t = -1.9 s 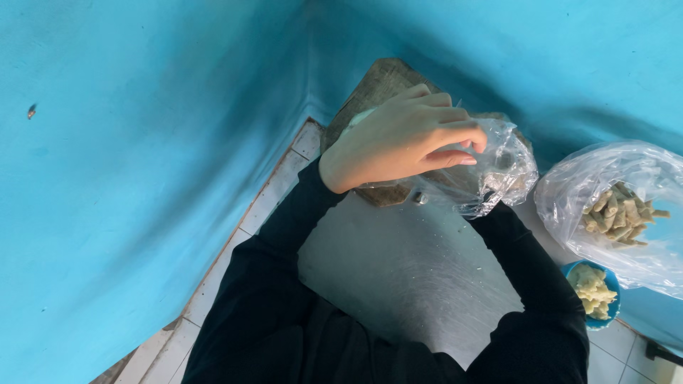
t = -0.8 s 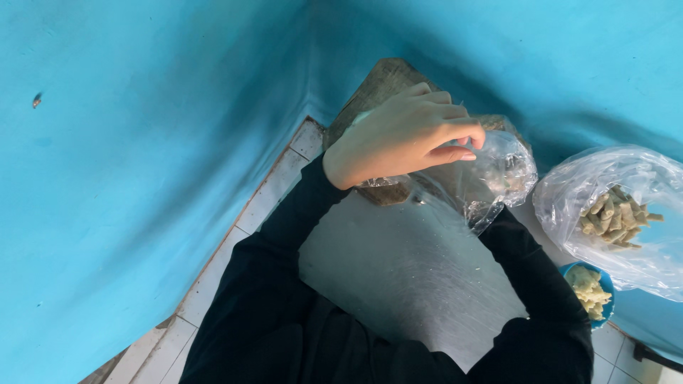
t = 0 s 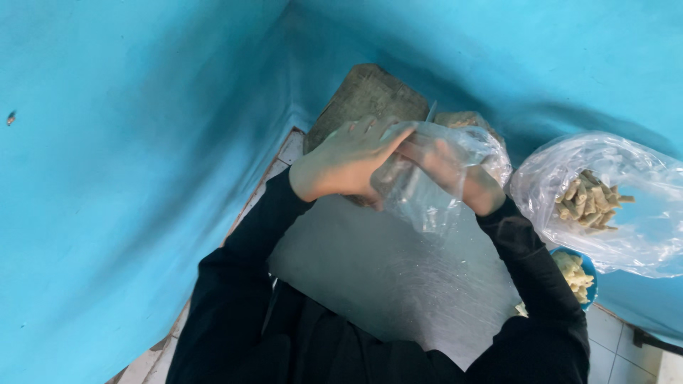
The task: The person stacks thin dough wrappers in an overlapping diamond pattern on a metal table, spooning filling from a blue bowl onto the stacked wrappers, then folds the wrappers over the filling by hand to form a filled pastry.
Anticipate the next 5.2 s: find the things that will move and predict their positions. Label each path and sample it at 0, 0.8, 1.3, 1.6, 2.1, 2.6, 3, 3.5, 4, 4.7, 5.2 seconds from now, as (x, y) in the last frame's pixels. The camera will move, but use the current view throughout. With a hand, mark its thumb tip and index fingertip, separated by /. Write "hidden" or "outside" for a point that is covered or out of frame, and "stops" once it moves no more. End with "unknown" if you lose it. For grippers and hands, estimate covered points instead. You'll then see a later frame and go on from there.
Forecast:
clear plastic bag of dough wrappers: (411, 176) (408, 176) (399, 149) (390, 143) (373, 170) (361, 162) (373, 154) (387, 159) (384, 157) (384, 144) (384, 144)
stack of yellow dough wrappers: hidden (449, 157) (575, 238) (456, 235) (455, 174) (410, 221) (441, 175) (469, 205) (509, 259) (535, 285) (544, 296)
small dough scrap: hidden hidden hidden hidden hidden hidden hidden hidden hidden (585, 269) (623, 321)
left hand: (380, 207)/(412, 123) (399, 182)/(414, 149) (414, 150)/(413, 145) (413, 161)/(404, 159) (413, 188)/(413, 160) (402, 164)/(399, 163) (409, 156)/(408, 148) (411, 156)/(398, 156) (414, 170)/(399, 167) (538, 281)/(532, 276) (547, 288)/(543, 291)
right hand: (411, 161)/(390, 144) (464, 155)/(471, 140) (575, 200)/(556, 202) (457, 207)/(430, 179) (434, 160)/(433, 168) (394, 199)/(408, 178) (426, 148)/(419, 163) (472, 183)/(453, 177) (520, 244)/(500, 227) (558, 299)/(565, 265) (619, 324)/(626, 316)

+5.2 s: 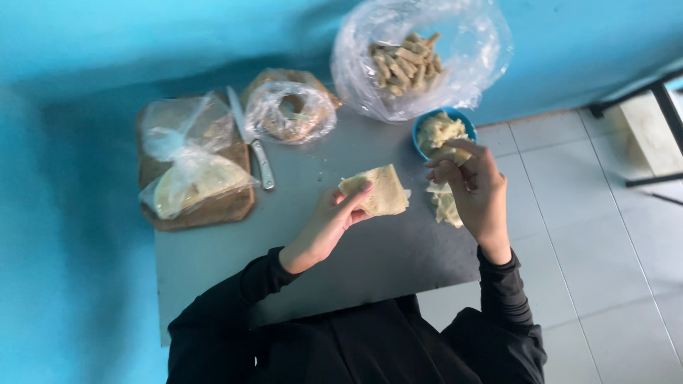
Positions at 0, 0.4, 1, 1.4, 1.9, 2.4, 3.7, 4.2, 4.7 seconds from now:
stack of yellow dough wrappers: (376, 192) (391, 188) (397, 182) (367, 179) (317, 157) (292, 138) (297, 132) (292, 133) (274, 133)
small dough scrap: (445, 158) (448, 181) hidden hidden hidden hidden hidden hidden hidden
thin dough wrapper: hidden hidden hidden hidden hidden hidden hidden (306, 139) (287, 141)
left hand: (364, 186)/(378, 185) (381, 182)/(388, 179) (403, 177)/(421, 178) (362, 181)/(376, 157) (274, 158)/(323, 145) (263, 148)/(308, 137) (294, 160)/(312, 143) (281, 155)/(301, 133) (267, 148)/(284, 125)
right hand: (442, 164)/(445, 150) (453, 195)/(458, 183) (440, 190)/(440, 168) (383, 179)/(387, 163) (327, 148)/(330, 120) (301, 166)/(294, 148) (299, 151)/(303, 138) (322, 135)/(326, 130) (278, 169)/(301, 130)

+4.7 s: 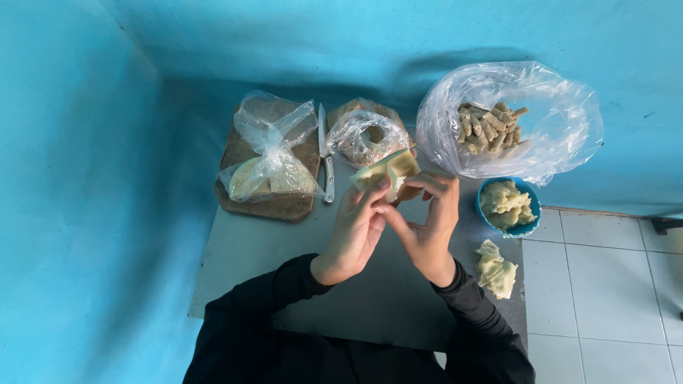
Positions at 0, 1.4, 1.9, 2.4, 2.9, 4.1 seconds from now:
stack of yellow dough wrappers: (386, 173) (368, 189) (355, 188) (355, 183) (372, 191) (361, 184)
thin dough wrapper: (396, 183) (410, 192) hidden hidden hidden hidden
left hand: (378, 185)/(394, 168) (341, 190)/(372, 171) (326, 183)/(364, 163) (323, 176)/(365, 160) (338, 186)/(380, 179) (352, 191)/(364, 181)
right hand: (376, 205)/(414, 178) (411, 180)/(405, 177) (400, 221)/(394, 216) (377, 235)/(370, 219) (412, 212)/(417, 201) (438, 133)/(421, 129)

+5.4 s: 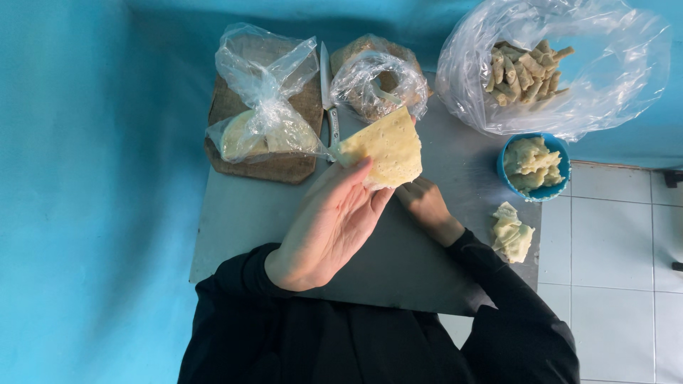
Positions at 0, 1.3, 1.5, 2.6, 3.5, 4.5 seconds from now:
stack of yellow dough wrappers: (382, 149) (395, 171) (390, 165) (388, 145) (400, 172) (287, 201)
thin dough wrapper: hidden hidden hidden (369, 223) (479, 135) (369, 201)
left hand: (363, 160)/(390, 132) (353, 167)/(409, 155) (350, 171)/(406, 161) (376, 167)/(403, 152) (380, 178)/(402, 157) (246, 225)/(289, 163)
right hand: (402, 198)/(394, 186) (408, 198)/(422, 190) (380, 194)/(393, 184) (394, 172)/(407, 154) (504, 98)/(483, 91) (384, 211)/(372, 190)

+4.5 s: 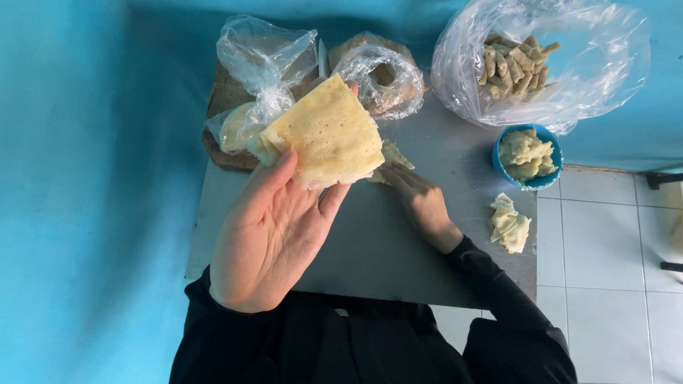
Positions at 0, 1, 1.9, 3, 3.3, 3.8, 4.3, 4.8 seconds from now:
stack of yellow dough wrappers: (323, 135) (348, 136) (372, 116) (371, 112) (370, 109) (383, 112) (327, 97) (323, 110)
thin dough wrapper: hidden hidden hidden (399, 104) (402, 91) (451, 60) (403, 154) (382, 167)
left hand: (287, 152)/(322, 103) (300, 147)/(352, 110) (341, 134)/(392, 116) (359, 127)/(379, 109) (356, 120)/(375, 101) (361, 121)/(384, 102) (307, 118)/(327, 84) (297, 128)/(319, 95)
right hand: (396, 189)/(384, 168) (395, 177)/(398, 163) (366, 143)/(384, 132) (421, 108)/(422, 87) (410, 98)/(442, 53) (478, 56)/(478, 36) (403, 135)/(395, 127) (399, 159)/(402, 139)

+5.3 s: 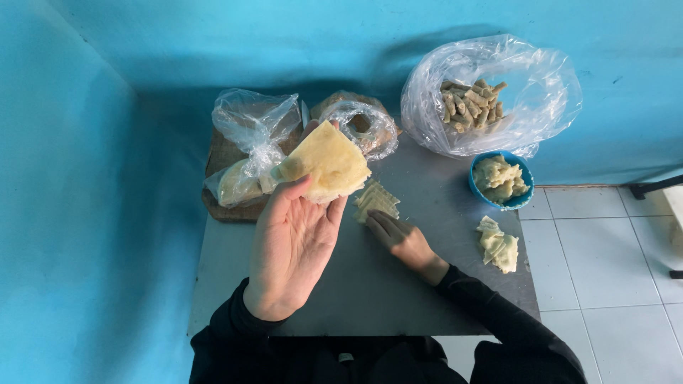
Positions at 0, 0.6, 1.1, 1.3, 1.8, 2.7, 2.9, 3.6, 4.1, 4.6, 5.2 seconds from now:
stack of yellow dough wrappers: (326, 163) (343, 163) (376, 157) (378, 154) (375, 146) (382, 173) (368, 179) (365, 204) (368, 205) (384, 190) (387, 174)
thin dough wrapper: (377, 202) (379, 202) (393, 207) (393, 207) (393, 207) (393, 207) (393, 207) hidden hidden hidden hidden
thin dough wrapper: hidden hidden hidden hidden (382, 169) (405, 119) (401, 149) (392, 229) (394, 229) stops
left hand: (303, 179)/(318, 141) (320, 175)/(340, 146) (348, 171)/(382, 150) (354, 165)/(388, 152) (368, 165)/(380, 143) (367, 180)/(385, 156) (349, 185)/(370, 159) (343, 214)/(369, 176) (346, 215)/(371, 184) (356, 191)/(395, 166) (368, 188)/(398, 173)
right hand: (385, 234)/(370, 217) (365, 237)/(370, 220) (396, 192)/(407, 175) (381, 189)/(389, 169) (393, 161)/(397, 143) (422, 112)/(412, 108) (393, 166)/(384, 158) (395, 257)/(378, 237) (382, 264)/(375, 247) (432, 201)/(443, 196) (389, 202)/(393, 188)

